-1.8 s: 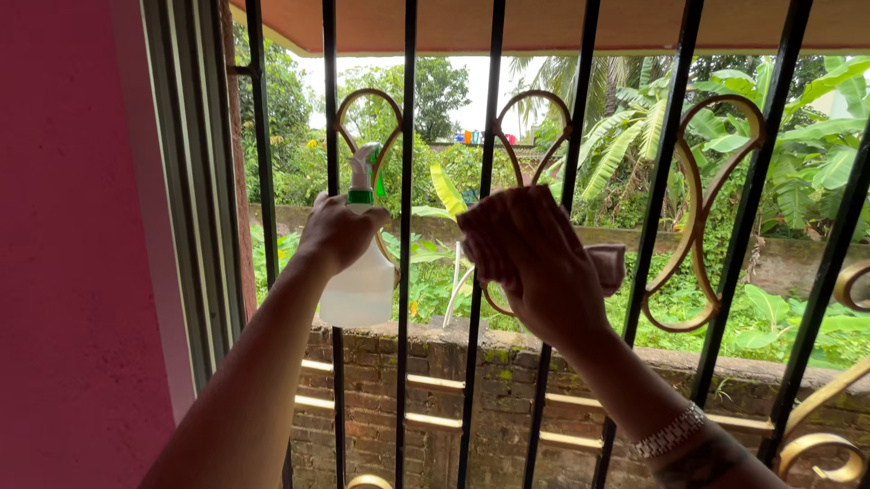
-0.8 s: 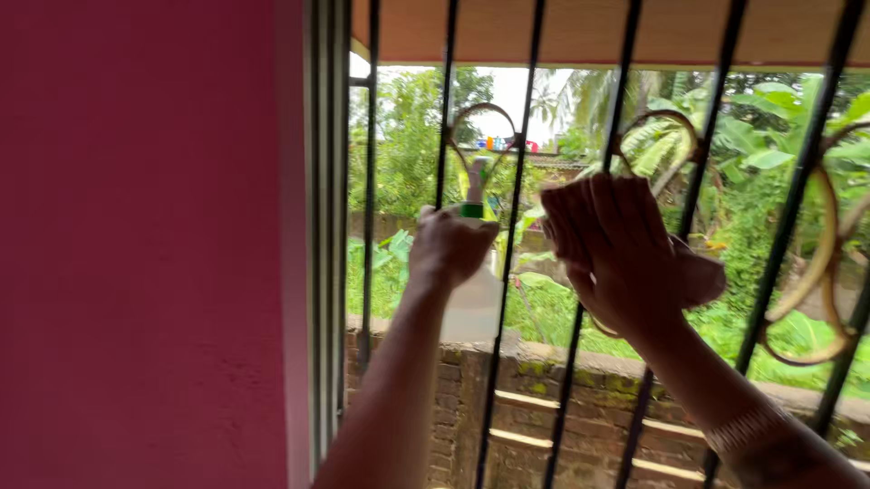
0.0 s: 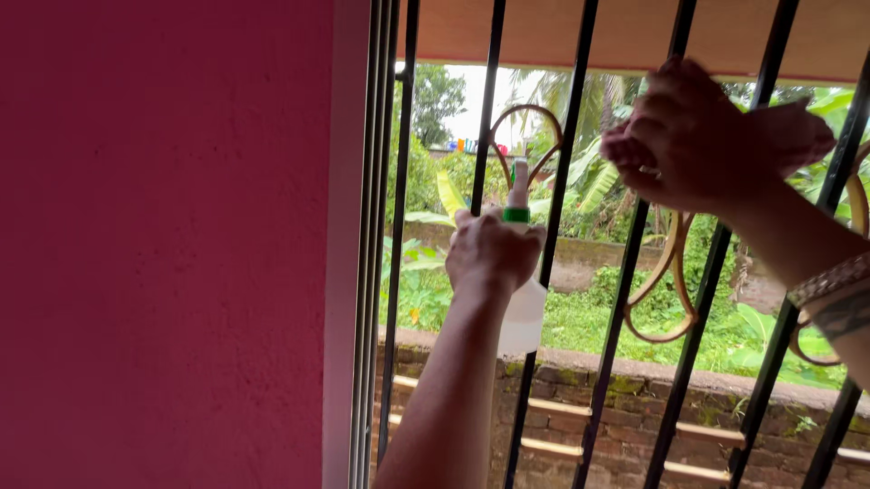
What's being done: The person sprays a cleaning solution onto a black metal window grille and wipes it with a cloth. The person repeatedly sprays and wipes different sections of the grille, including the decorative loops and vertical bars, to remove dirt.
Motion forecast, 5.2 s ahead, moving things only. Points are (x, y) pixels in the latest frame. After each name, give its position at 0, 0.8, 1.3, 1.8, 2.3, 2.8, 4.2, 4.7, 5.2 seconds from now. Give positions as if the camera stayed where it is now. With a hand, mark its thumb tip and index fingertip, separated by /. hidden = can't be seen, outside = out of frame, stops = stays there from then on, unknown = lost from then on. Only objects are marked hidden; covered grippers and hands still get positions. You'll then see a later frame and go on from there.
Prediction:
red and white checked cloth: (707, 136) (678, 284) (663, 355) (689, 249) (686, 253) (730, 162) (682, 247) (701, 221) (686, 244)
left hand: (536, 229)/(499, 222) (534, 228)/(502, 236) (526, 234)/(492, 240) (530, 235)/(503, 239) (525, 236)/(496, 231) stops
right hand: (616, 160)/(645, 140) (588, 309)/(611, 286) (566, 373)/(580, 361) (610, 259)/(632, 266) (619, 255)/(648, 196) (697, 161)/(706, 154) (636, 242)/(658, 194) (652, 183)/(667, 183) (661, 238)/(672, 220)

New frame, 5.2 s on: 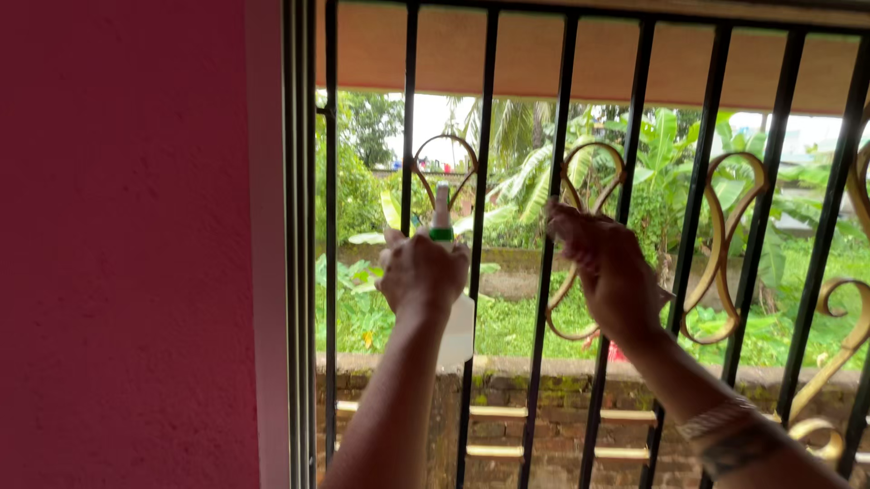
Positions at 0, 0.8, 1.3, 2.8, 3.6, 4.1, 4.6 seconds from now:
red and white checked cloth: (587, 247) (618, 194) (598, 266) (590, 297) (606, 343) (618, 348) (594, 288)
right hand: (567, 244)/(575, 228) (599, 206)/(617, 194) (592, 272)/(601, 230) (581, 272)/(590, 255) (594, 304)/(603, 317) (600, 308)/(606, 323) (605, 237)/(603, 270)

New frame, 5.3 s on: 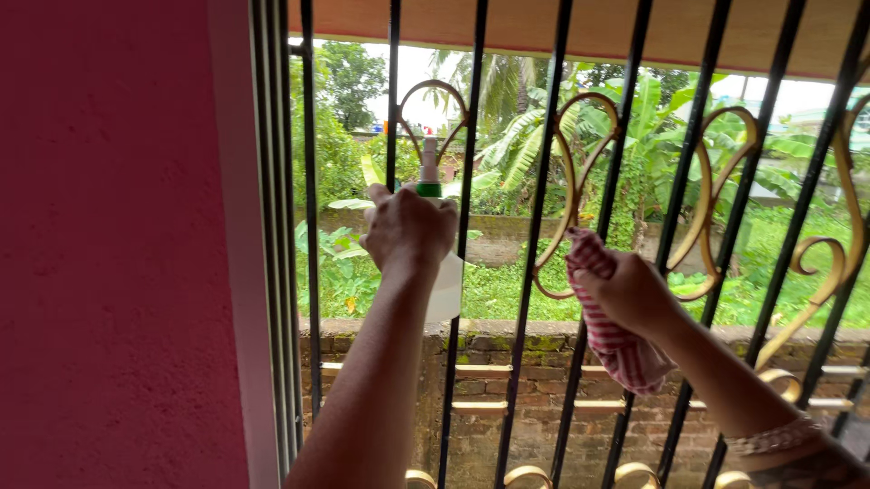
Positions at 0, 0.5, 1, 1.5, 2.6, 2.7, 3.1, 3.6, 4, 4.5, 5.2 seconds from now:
red and white checked cloth: (608, 312) (577, 284) (592, 322) (589, 320) (572, 278) (579, 296) (581, 314) (572, 279) (584, 331) (570, 324) (574, 256)
right hand: (581, 278)/(593, 290) (571, 246)/(572, 257) (577, 275)/(579, 286) (572, 282)/(579, 283) (568, 238)/(569, 254) (570, 253)/(571, 265) (571, 277)/(574, 287) (580, 221)/(575, 250) (573, 297)/(589, 256) (559, 278)/(564, 262) (575, 207)/(568, 214)

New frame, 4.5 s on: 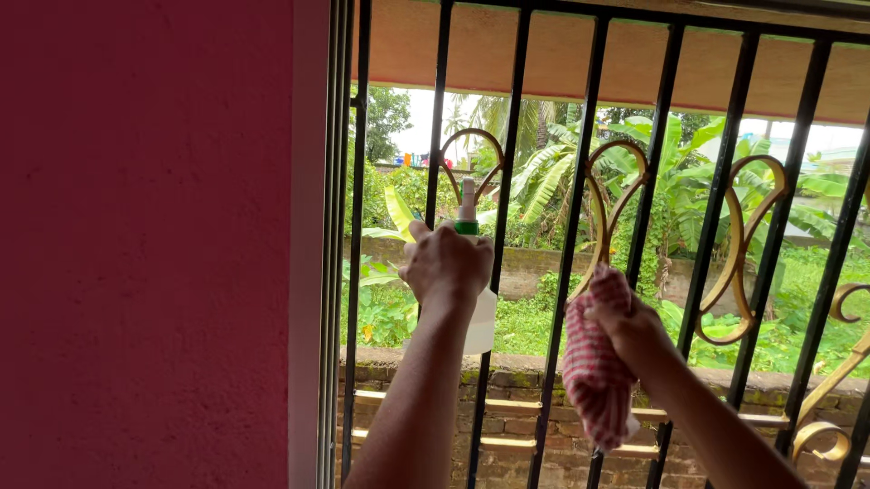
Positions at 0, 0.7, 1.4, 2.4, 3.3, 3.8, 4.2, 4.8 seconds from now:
white spray bottle with green trigger: (470, 287) (469, 285) (470, 281) (464, 288) (463, 287) (461, 275) (441, 278) (481, 319)
red and white checked cloth: (598, 356) (601, 290) (686, 221) (626, 267) (649, 161) (638, 237) (643, 267) (653, 277)
left hand: (475, 240)/(454, 238) (474, 239)/(451, 237) (475, 237)/(451, 231) (478, 240)/(450, 237) (478, 245)/(449, 236) (481, 234)/(452, 230) (461, 233)/(435, 226) (509, 216)/(459, 174)
right hand: (587, 311)/(590, 295) (602, 244)/(594, 249) (710, 174)/(724, 184) (638, 219)/(626, 254) (624, 168)/(657, 116) (616, 241)/(663, 205) (633, 260)/(641, 249) (643, 272)/(653, 265)

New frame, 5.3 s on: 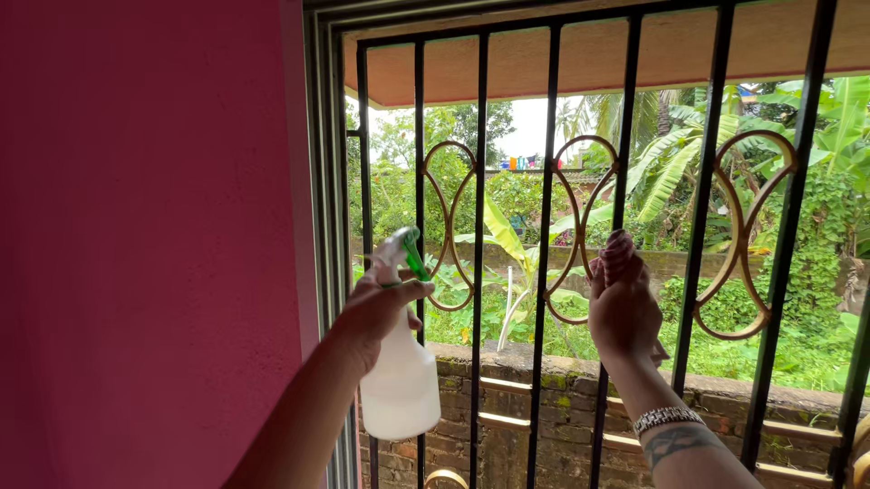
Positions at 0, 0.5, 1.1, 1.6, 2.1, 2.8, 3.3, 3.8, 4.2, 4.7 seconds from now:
white spray bottle with green trigger: (398, 350) (396, 381) (393, 383) (404, 331) (405, 343) (398, 345) (365, 426) (370, 424) (400, 335) (414, 306)
left hand: (427, 293)/(406, 269) (426, 306)/(404, 266) (427, 305)/(413, 255) (433, 264)/(409, 198) (430, 266)/(414, 206) (424, 258)/(408, 206) (399, 354)/(380, 362) (385, 357)/(376, 342) (406, 266)/(408, 288) (419, 243)/(420, 264)

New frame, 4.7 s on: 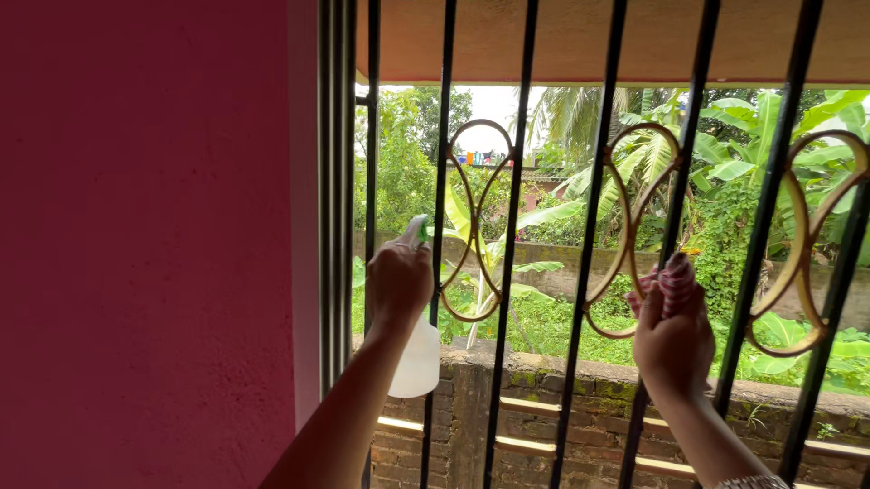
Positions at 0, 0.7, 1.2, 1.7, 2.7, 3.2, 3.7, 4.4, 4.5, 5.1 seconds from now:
white spray bottle with green trigger: (412, 322) (414, 228) (418, 256) (442, 286) (403, 309) (398, 309) (379, 302) stops
red and white checked cloth: (672, 288) (668, 305) (688, 283) (476, 145) (488, 218) (446, 181) (476, 246) (484, 192) (478, 205) (482, 175)
left hand: (419, 245)/(418, 270) (421, 138)/(419, 163) (432, 164)/(426, 186) (422, 196)/(441, 206) (415, 220)/(412, 223) (412, 228)/(406, 231) (400, 213)/(384, 220) (399, 221)/(400, 232) (397, 211)/(396, 223) (394, 215)/(399, 229)
right hand: (652, 287)/(661, 283) (651, 302)/(660, 295) (664, 279)/(667, 263) (435, 135)/(447, 98) (481, 222)/(454, 196) (420, 193)/(415, 149) (425, 296)/(408, 270) (430, 199)/(436, 194) (418, 219)/(420, 203) (447, 187)/(451, 188)

